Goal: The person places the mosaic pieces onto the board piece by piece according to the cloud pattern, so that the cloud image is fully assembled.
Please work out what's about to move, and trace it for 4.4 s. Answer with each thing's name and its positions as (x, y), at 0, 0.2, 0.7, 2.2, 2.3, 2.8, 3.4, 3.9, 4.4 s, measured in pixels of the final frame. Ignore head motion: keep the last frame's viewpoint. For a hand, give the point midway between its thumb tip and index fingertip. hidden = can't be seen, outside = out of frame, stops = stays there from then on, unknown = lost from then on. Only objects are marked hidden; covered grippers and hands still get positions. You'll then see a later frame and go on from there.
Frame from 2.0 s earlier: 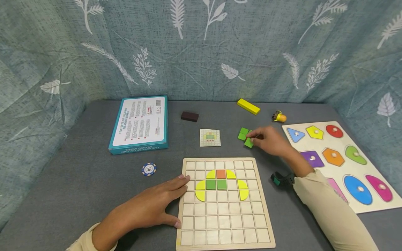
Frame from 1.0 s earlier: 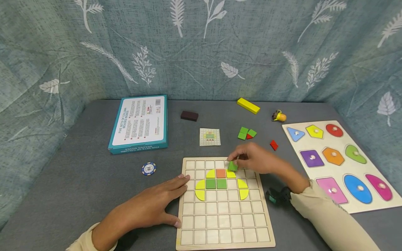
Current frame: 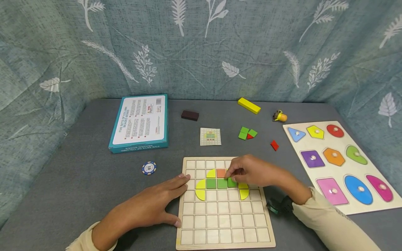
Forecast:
green square tile: (252, 132) (252, 132) (252, 132) (252, 132) (252, 132) (251, 133) (254, 134) (250, 138) (243, 146)
right hand: (221, 177) (221, 177) (221, 169) (246, 129) (245, 129) (243, 132) (245, 131) (242, 134) (233, 143)

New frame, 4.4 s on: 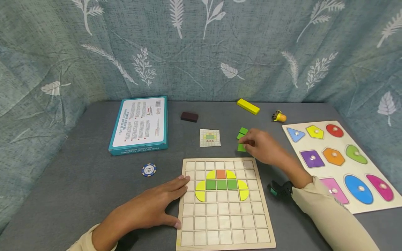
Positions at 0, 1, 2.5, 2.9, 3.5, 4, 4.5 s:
green square tile: (242, 147) (221, 172) (212, 196) stops
right hand: (232, 144) (212, 168) (203, 185) (211, 168) (223, 148) (234, 137) (235, 134)

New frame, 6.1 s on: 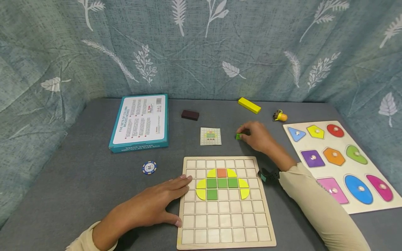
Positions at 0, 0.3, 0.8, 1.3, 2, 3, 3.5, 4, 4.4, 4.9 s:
green square tile: (239, 137) (239, 140) (237, 144) (235, 146) (228, 164) (223, 186) (222, 192) (224, 192) (224, 193) (222, 195)
right hand: (230, 135) (229, 137) (227, 141) (226, 143) (220, 161) (214, 182) (213, 187) (213, 187) (215, 188) (213, 193)

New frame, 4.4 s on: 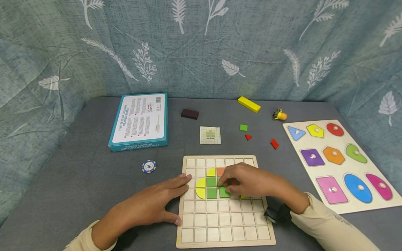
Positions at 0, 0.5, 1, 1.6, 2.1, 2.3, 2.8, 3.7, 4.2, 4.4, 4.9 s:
right hand: (215, 187) (213, 192) (218, 176) (223, 156) (225, 145) (228, 138) (237, 126) (233, 126) (233, 129) stops

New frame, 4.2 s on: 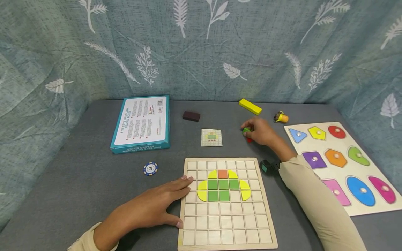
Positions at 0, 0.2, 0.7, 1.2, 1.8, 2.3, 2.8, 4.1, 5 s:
green square tile: (246, 131) (245, 131) (243, 134) (242, 143) (241, 159) (240, 178) (236, 188) (234, 196) (236, 195)
right hand: (234, 131) (234, 131) (233, 132) (232, 140) (231, 157) (229, 174) (226, 184) (222, 191) (231, 163)

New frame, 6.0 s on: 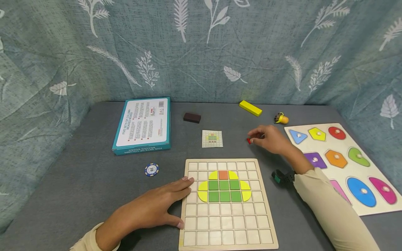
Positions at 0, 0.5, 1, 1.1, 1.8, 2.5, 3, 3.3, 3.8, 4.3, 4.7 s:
red triangle tile: (249, 141) (250, 141) (248, 139) (249, 140) (251, 143) (239, 149) (228, 162) (224, 173) (216, 188) (211, 202) (211, 209)
right hand: (241, 137) (240, 137) (239, 138) (239, 138) (241, 142) (230, 147) (221, 161) (217, 169) (209, 184) (204, 198) (204, 204)

